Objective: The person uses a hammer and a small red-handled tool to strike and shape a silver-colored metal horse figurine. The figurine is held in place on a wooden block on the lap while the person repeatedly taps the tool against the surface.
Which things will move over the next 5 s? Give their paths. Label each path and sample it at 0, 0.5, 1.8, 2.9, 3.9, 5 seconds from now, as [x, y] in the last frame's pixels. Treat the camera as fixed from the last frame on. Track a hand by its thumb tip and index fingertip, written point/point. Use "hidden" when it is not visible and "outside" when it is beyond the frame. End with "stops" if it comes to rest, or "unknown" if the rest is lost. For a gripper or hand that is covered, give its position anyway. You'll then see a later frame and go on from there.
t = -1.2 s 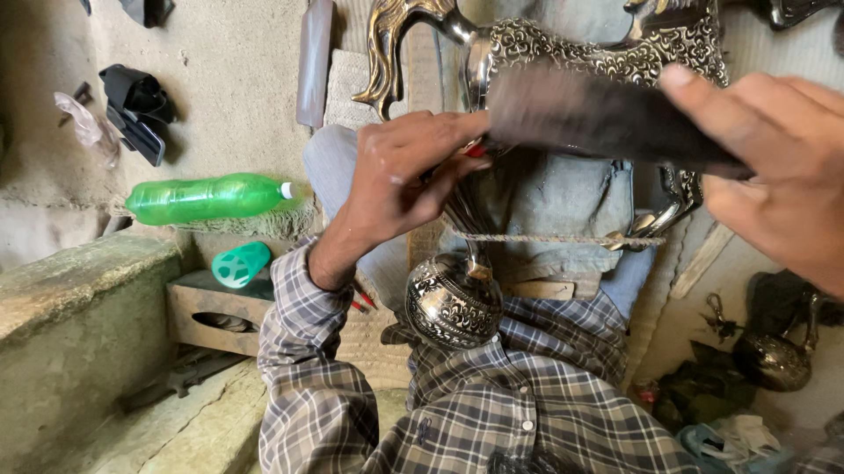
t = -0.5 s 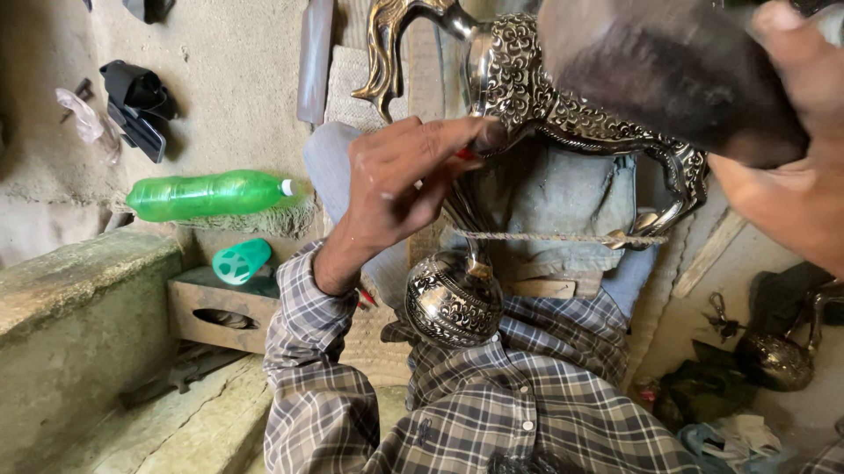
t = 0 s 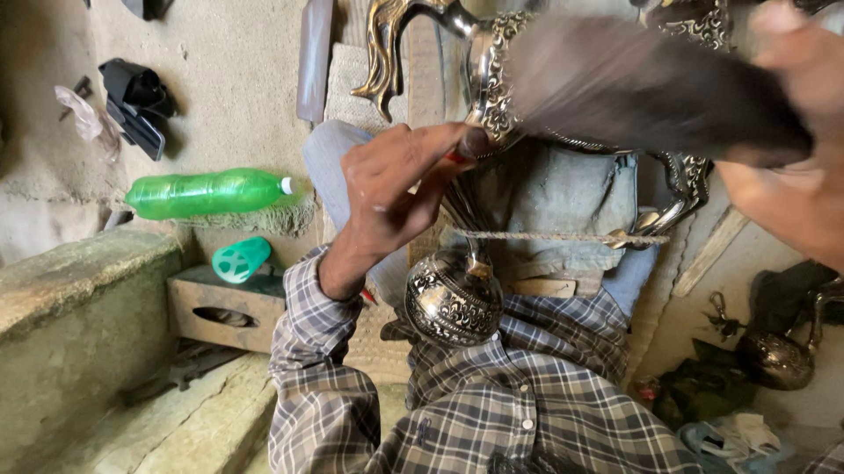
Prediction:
dark wooden mallet block: [657, 90] [633, 98] [754, 112] [771, 182] [683, 91] [659, 72]
small red-handled chisel: [464, 150] [461, 169] [346, 249] [375, 83] [426, 117] [410, 95]
engraved silver horse figurine: [561, 92] [561, 92] [561, 92] [581, 121] [568, 122] [568, 122]
left hand: [455, 157]/[465, 129] [440, 168]/[450, 148] [382, 241]/[348, 227] [407, 105]/[362, 55] [432, 123]/[420, 98] [418, 116]/[398, 71]
right hand: [710, 148]/[711, 128] [692, 156]/[668, 83] [692, 192]/[767, 135] [698, 253]/[735, 207] [684, 156]/[664, 122] [674, 130]/[627, 67]

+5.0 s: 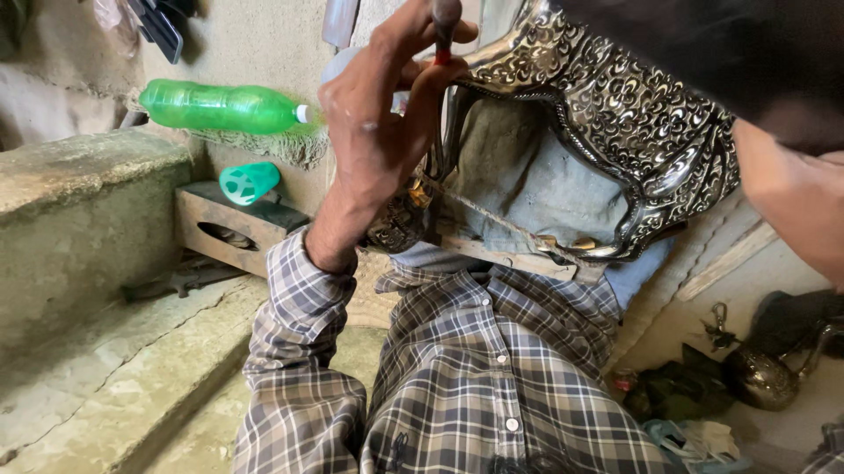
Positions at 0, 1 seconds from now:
dark wooden mallet block: [732, 55] [611, 15]
right hand: [729, 127]/[696, 43] [708, 89]/[671, 4]

